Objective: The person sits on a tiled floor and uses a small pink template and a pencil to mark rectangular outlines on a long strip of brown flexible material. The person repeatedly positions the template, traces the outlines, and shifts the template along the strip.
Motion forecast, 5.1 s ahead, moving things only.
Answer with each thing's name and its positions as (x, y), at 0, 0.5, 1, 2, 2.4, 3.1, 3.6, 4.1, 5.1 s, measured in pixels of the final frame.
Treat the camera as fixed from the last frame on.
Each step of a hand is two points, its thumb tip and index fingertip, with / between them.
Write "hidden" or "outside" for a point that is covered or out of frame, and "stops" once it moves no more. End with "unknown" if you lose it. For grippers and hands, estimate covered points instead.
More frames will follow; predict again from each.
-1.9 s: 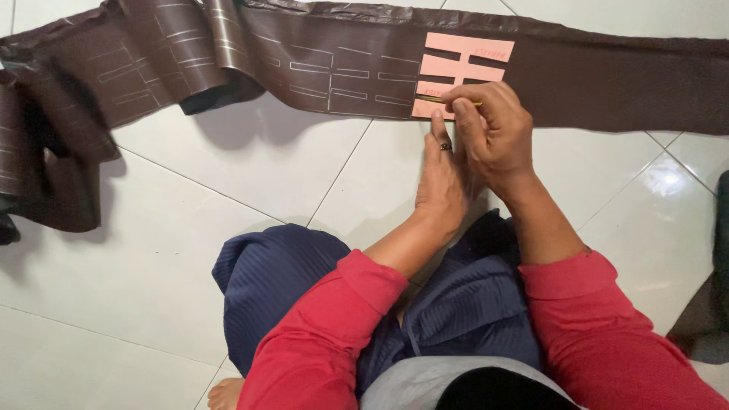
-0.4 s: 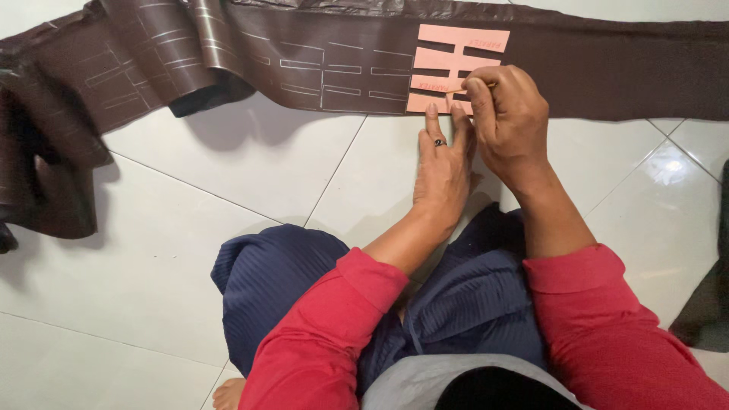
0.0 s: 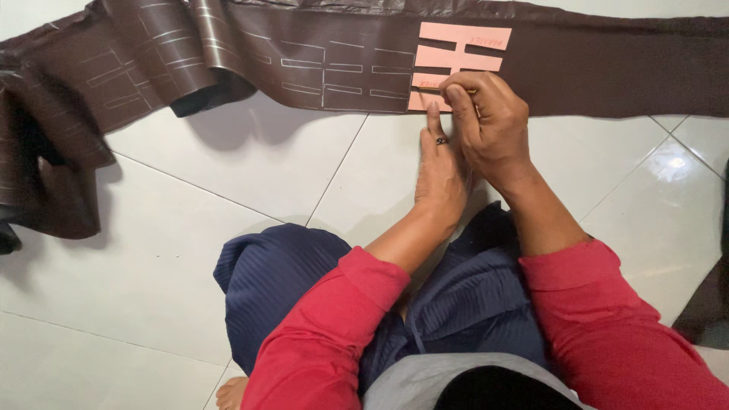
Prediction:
thin yellow pencil: (444, 90) (440, 89) (441, 77) (446, 73) (441, 71) (466, 58) (493, 55) (520, 59) (520, 73)
left hand: (472, 163)/(469, 115) (470, 159)/(463, 116) (468, 164)/(468, 117) (466, 168)/(464, 122) (458, 163)/(455, 132) (468, 173)/(469, 117) (476, 173)/(481, 108) stops
right hand: (451, 86)/(448, 87) (446, 88)/(445, 88) (451, 82)/(450, 80) (456, 74)/(454, 75) (449, 75)/(446, 73) (476, 58)/(471, 62) (510, 52)/(500, 59) (538, 55)/(526, 68) (537, 62)/(524, 76)

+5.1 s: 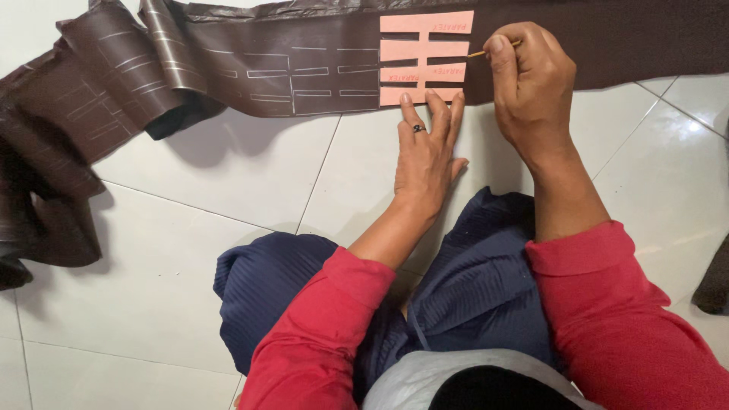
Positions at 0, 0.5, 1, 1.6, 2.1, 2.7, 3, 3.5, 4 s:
thin yellow pencil: (487, 51) (451, 60) (485, 60) (481, 78) (446, 81) (458, 84) (482, 82) (478, 97) (469, 93)
left hand: (463, 158)/(458, 89) (460, 158)/(454, 93) (462, 159)/(457, 91) (463, 161)/(457, 92) (460, 160)/(454, 95) (463, 160)/(455, 93) (463, 161)/(456, 92) (439, 123)/(434, 103) (419, 80)/(413, 83)
right hand: (503, 38)/(492, 54) (458, 51)/(457, 60) (500, 51)/(492, 66) (493, 63)/(490, 74) (458, 73)/(455, 76) (464, 78)/(465, 79) (494, 71)/(491, 81) (484, 81)/(485, 87) (471, 77)/(471, 84)

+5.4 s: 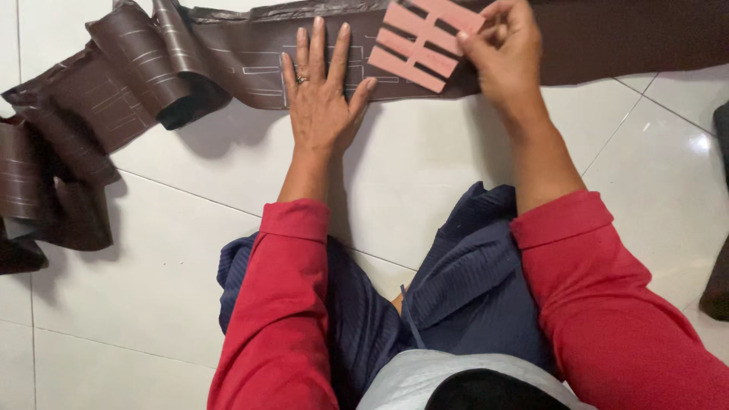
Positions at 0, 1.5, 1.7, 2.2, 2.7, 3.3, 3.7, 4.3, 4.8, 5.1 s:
pink slotted template: (425, 40) (394, 74) (394, 74) (389, 78) (384, 78) stops
long brown leather-like strip: (290, 57) (239, 117) (238, 120) (248, 121) stops
left hand: (372, 83)/(342, 27) (349, 133)/(300, 87) (347, 118)/(334, 70) (365, 131)/(330, 66) (358, 129)/(330, 67) stops
right hand: (463, 34)/(485, 11) (484, 70)/(513, 10) (457, 81)/(461, 57) (422, 109)/(432, 80) (418, 110)/(429, 84) (435, 97)/(439, 80) (434, 94)/(445, 84) stops

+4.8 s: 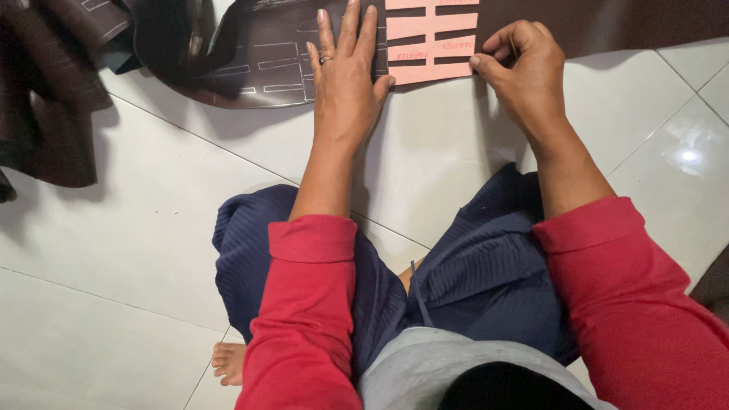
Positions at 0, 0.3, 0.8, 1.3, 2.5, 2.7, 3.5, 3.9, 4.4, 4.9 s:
thin yellow pencil: hidden hidden hidden hidden (446, 54) (443, 53) (411, 45) (429, 41) (437, 28) (415, 22)
left hand: (392, 82)/(369, 8) (390, 83)/(369, 8) (390, 63)/(386, 3) (459, 138)/(457, 69) (469, 134)/(458, 80) (470, 144)/(461, 79) (463, 132)/(455, 84) (460, 133)/(457, 84) (460, 130)/(458, 81) (472, 150)/(457, 91)
right hand: (479, 61)/(493, 51) (478, 60)/(492, 51) (477, 60)/(492, 50) (490, 36)/(499, 41) (444, 46)/(448, 54) (451, 45)/(453, 53) (421, 45)/(419, 45) (442, 35)/(439, 40) (444, 22)/(442, 28) (425, 21)/(419, 23)

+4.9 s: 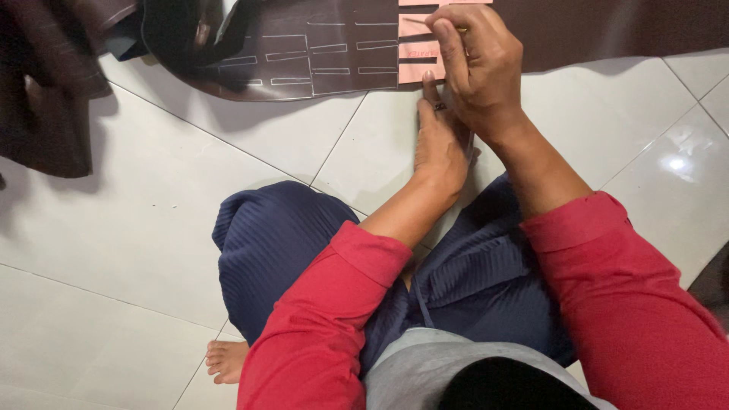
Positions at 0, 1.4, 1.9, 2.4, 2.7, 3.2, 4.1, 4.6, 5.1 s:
thin yellow pencil: (429, 24) (477, 13) (509, 13) (506, 25) (490, 28) (469, 39) (499, 53) (487, 52) (462, 69)
left hand: (473, 153)/(461, 93) (463, 134)/(465, 71) (467, 149)/(464, 73) (466, 149)/(464, 72) (465, 145)/(464, 73) (463, 136)/(462, 69) (464, 152)/(461, 73) (464, 147)/(462, 72) (460, 133)/(463, 72)
right hand: (440, 24)/(433, 25) (497, 6)/(491, 11) (531, 6)/(523, 10) (526, 17)/(519, 27) (507, 18)/(502, 27) (487, 33)/(484, 40) (514, 39)/(514, 48) (500, 42)/(498, 50) (477, 59)/(478, 62)

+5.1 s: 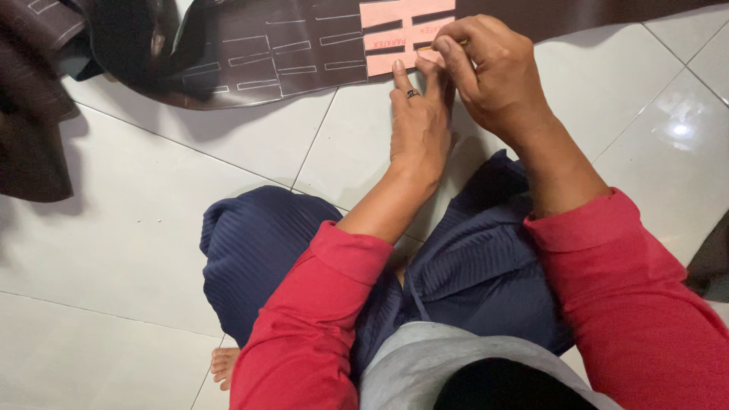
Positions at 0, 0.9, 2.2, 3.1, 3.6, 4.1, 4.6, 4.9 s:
pink slotted template: (408, 25) (408, 25) (408, 25) (360, 21) (475, 23) (468, 16) stops
thin yellow pencil: (436, 52) (441, 74) (493, 40) hidden hidden hidden hidden hidden
long brown leather-like strip: (287, 43) (287, 43) (287, 43) (261, 37) (293, 33) stops
left hand: (445, 119)/(441, 55) (417, 53)/(412, 53) unknown
right hand: (450, 40)/(452, 43) (452, 69)/(451, 69) (507, 28)/(496, 39) (517, 1)/outside (481, 22)/(482, 24) (489, 21)/(493, 28) stops

